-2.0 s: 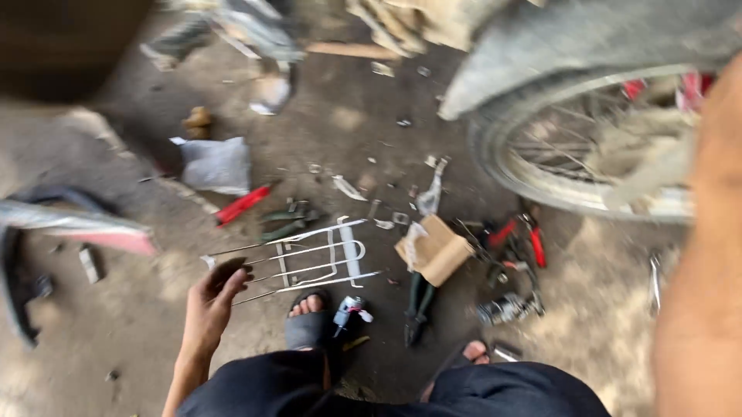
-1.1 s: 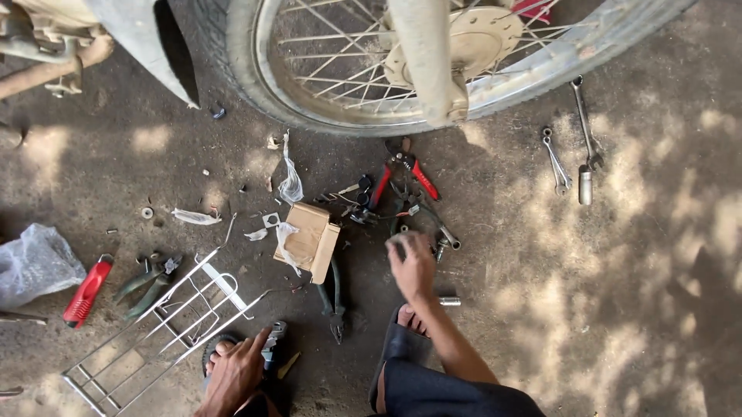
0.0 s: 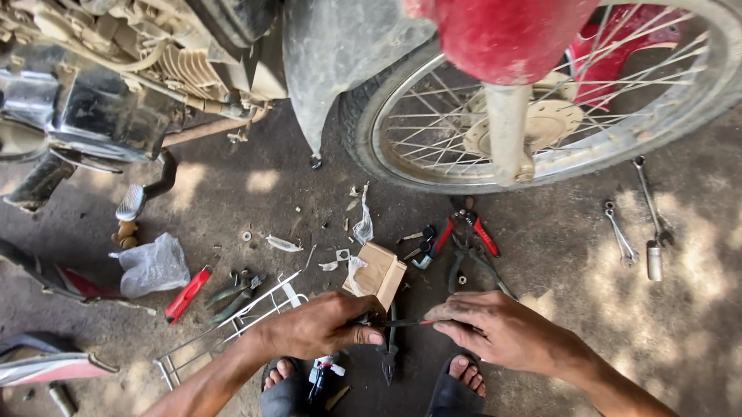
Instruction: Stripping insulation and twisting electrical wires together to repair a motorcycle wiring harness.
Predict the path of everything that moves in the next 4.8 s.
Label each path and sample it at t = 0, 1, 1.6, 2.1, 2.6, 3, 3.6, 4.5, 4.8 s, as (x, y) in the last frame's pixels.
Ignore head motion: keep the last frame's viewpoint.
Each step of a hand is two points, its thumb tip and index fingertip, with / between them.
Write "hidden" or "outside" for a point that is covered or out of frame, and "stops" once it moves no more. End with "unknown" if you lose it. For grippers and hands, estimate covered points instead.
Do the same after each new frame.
red wire harness lead: (420, 322) (426, 323) (523, 278) (421, 286) (411, 262) (404, 261) (417, 253) (394, 265) (390, 266)
black wire sleeve: (392, 323) (396, 334) (240, 256) stops
left hand: (381, 342)/(373, 332) (356, 334)/(356, 344) (227, 276)/(213, 253) (392, 295)/(397, 294) (380, 294)/(389, 287) (387, 286)/(389, 287) (368, 281)/(373, 285) (382, 271)/(384, 262) (319, 244)/(328, 241)
right hand: (441, 334)/(425, 323) (456, 331)/(446, 315) (547, 307)/(540, 294) (459, 305)/(450, 299) (443, 267)/(438, 238) (446, 255)/(424, 247) (427, 269)/(425, 242) (404, 288)/(405, 270) (442, 298)/(435, 290)

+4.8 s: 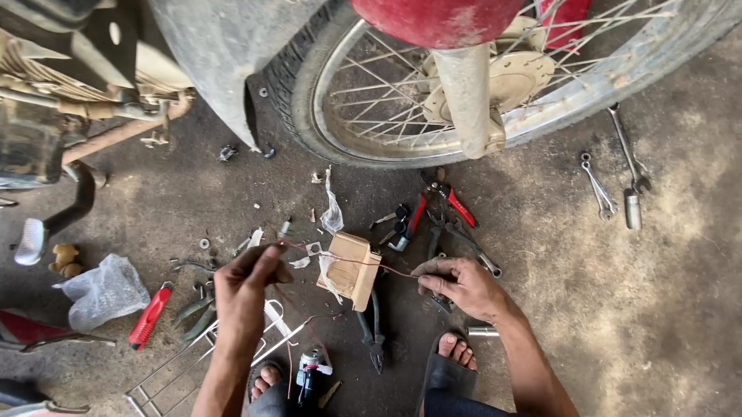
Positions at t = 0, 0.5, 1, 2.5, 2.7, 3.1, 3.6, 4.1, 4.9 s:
red wire harness lead: (362, 263) (381, 302) (296, 317) (262, 270) (278, 250) (356, 243) (363, 246) (332, 248) (382, 217)
green-handled cutting pliers: (197, 314) (197, 314) (197, 314) (197, 314) (197, 314) (197, 314) (197, 314) (197, 314) (202, 296)
cream wire piece: hidden hidden (447, 311) (571, 309) stops
left hand: (275, 254)/(287, 248) (372, 313)/(368, 281) (333, 359)/(330, 350) (150, 211)/(180, 220) (91, 207)/(121, 197) (328, 293)/(313, 256) (317, 277)/(319, 266) (347, 287)/(329, 264) (201, 319)/(193, 296)
right hand: (422, 287)/(414, 278) (397, 313)/(385, 299) (477, 316)/(483, 324) (331, 308)/(324, 324) (333, 285)/(323, 292) (347, 274)/(345, 267) (383, 241)/(372, 234) (339, 284)/(338, 272) (389, 259)/(389, 237)

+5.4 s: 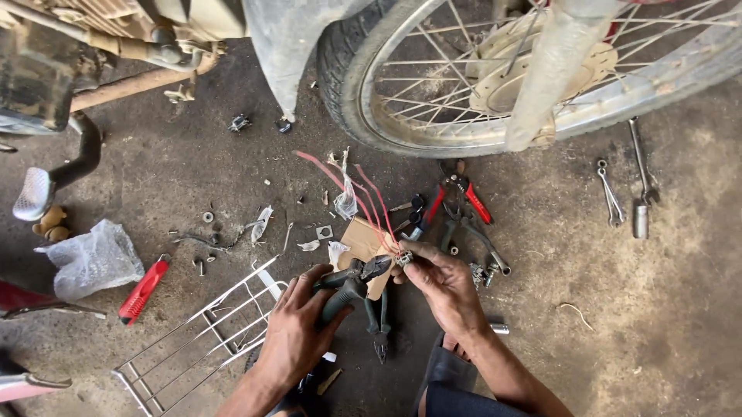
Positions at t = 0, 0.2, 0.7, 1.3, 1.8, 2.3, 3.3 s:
red wire harness lead: (380, 222) (385, 229) (382, 236) (385, 224) (375, 222) (369, 223) (419, 214)
green-handled cutting pliers: (348, 286) (359, 285) (356, 290) (353, 291) (351, 291) (347, 294) (192, 265)
short red wire piece: (336, 180) (338, 207) (336, 215) (326, 206) (305, 216) stops
short red wire piece: (362, 197) (356, 222) (326, 207) (297, 212) stops
left hand: (349, 311)/(339, 291) (357, 311)/(344, 291) (336, 307)/(327, 297) (343, 314)/(332, 296) (348, 318)/(334, 302) (335, 316)/(325, 306) (317, 277)/(302, 240)
right hand: (411, 274)/(406, 246) (414, 278)/(407, 250) (411, 280)/(404, 255) (403, 281)/(400, 260) (397, 280)/(393, 260) (397, 282)/(392, 261) (410, 253)/(393, 252)

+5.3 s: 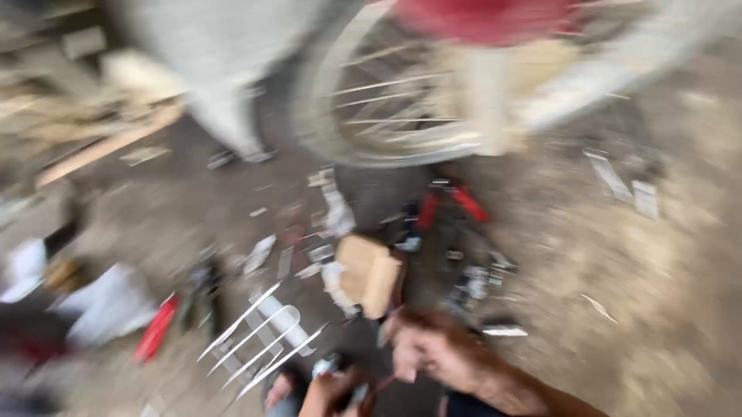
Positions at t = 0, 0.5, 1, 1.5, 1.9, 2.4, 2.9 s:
red wire harness lead: (386, 380) (465, 230) (474, 240) (469, 244) (464, 238) (368, 287) (395, 338)
green-handled cutting pliers: (202, 294) (200, 283) (366, 332) (372, 323) (220, 259) (165, 307) (165, 307)
left hand: (367, 374)/(381, 370) (208, 306)/(184, 289) (379, 362)/(392, 338) (383, 351)/(389, 326) (243, 269)/(225, 272) (370, 310)/(373, 323) (378, 379)/(394, 366)
right hand: (394, 326)/(388, 338) (465, 236)/(440, 248) (468, 262)/(439, 269) (462, 267)/(435, 271) (462, 256)/(440, 268) (361, 337)/(357, 329) (419, 326)/(410, 314)

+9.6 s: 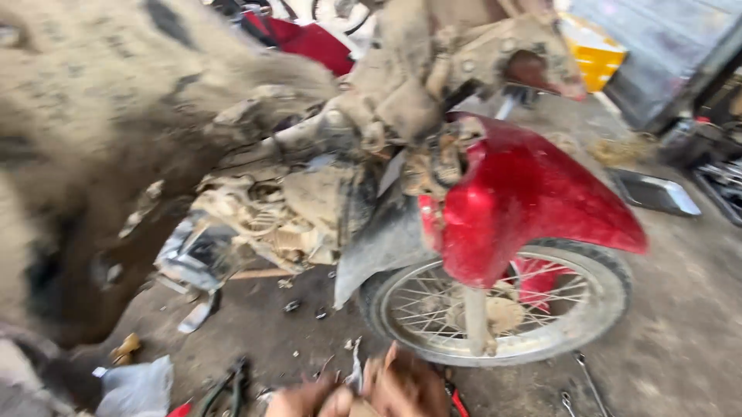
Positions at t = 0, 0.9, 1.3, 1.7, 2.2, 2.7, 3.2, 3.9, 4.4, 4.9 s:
red wire harness lead: hidden (350, 358) (356, 372) (337, 370) (345, 357) (340, 355) (348, 360) (358, 348) (354, 359) (309, 371)
left hand: (345, 377)/(344, 388) (337, 375)/(347, 346) (347, 379)/(346, 362) (288, 331)/(300, 330) (337, 372)/(343, 343) (331, 368)/(333, 353) (341, 407)/(339, 401) (351, 369)/(348, 384) (349, 375)/(353, 366) (306, 380)/(301, 411)
right hand: (377, 347)/(366, 355) (356, 368)/(353, 365) (348, 374)/(356, 371) (344, 378)/(340, 371) (355, 372)/(348, 365) (350, 373)/(341, 345) (358, 357)/(352, 355) (365, 356)/(360, 334) (363, 360)/(362, 344) (381, 380)/(371, 376)

